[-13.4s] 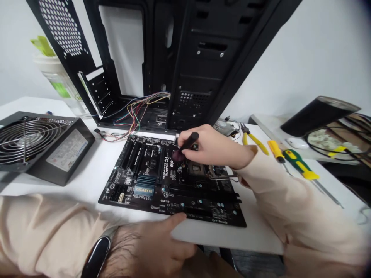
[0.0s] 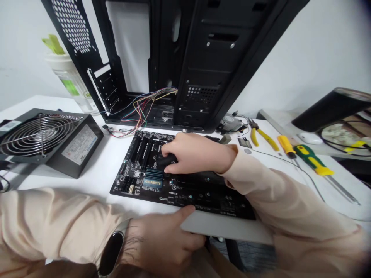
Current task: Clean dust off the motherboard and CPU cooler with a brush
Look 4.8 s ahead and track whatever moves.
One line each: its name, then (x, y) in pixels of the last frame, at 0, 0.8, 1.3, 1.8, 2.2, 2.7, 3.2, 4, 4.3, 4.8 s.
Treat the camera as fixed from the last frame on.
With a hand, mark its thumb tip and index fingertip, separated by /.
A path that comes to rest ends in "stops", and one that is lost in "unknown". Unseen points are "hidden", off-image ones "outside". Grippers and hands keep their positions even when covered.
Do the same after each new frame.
black-handled dusting brush: (170, 160) (168, 159) (168, 160) (167, 157) (161, 177) (157, 180) (165, 168) (191, 144) (173, 156) (173, 160)
right hand: (167, 168)/(167, 159) (164, 171)/(169, 156) (164, 173)/(167, 154) (162, 163)/(162, 157) (152, 192)/(144, 168) (154, 187)/(143, 170) (157, 171)/(138, 153) (168, 146)/(180, 156) (155, 157)/(170, 163) (158, 161)/(174, 165)

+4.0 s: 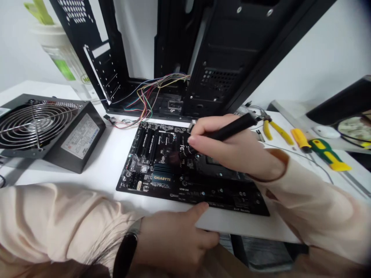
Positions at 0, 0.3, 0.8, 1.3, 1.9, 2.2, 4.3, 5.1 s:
black-handled dusting brush: (216, 137) (191, 150) (189, 155) (190, 143) (185, 163) (229, 191) (251, 184) (268, 173)
left hand: (192, 265)/(191, 259) (192, 264)/(190, 256) (198, 262)/(193, 256) (196, 262)/(194, 256) (194, 260)/(191, 254) (193, 260)/(189, 255) (197, 254)/(195, 246) (199, 256)/(195, 245)
right hand: (186, 139)/(200, 151) (169, 151)/(186, 159) (172, 155)/(190, 161) (173, 146)/(189, 157) (166, 165)/(184, 175) (201, 194)/(206, 196) (235, 188)/(243, 193) (245, 178)/(273, 186)

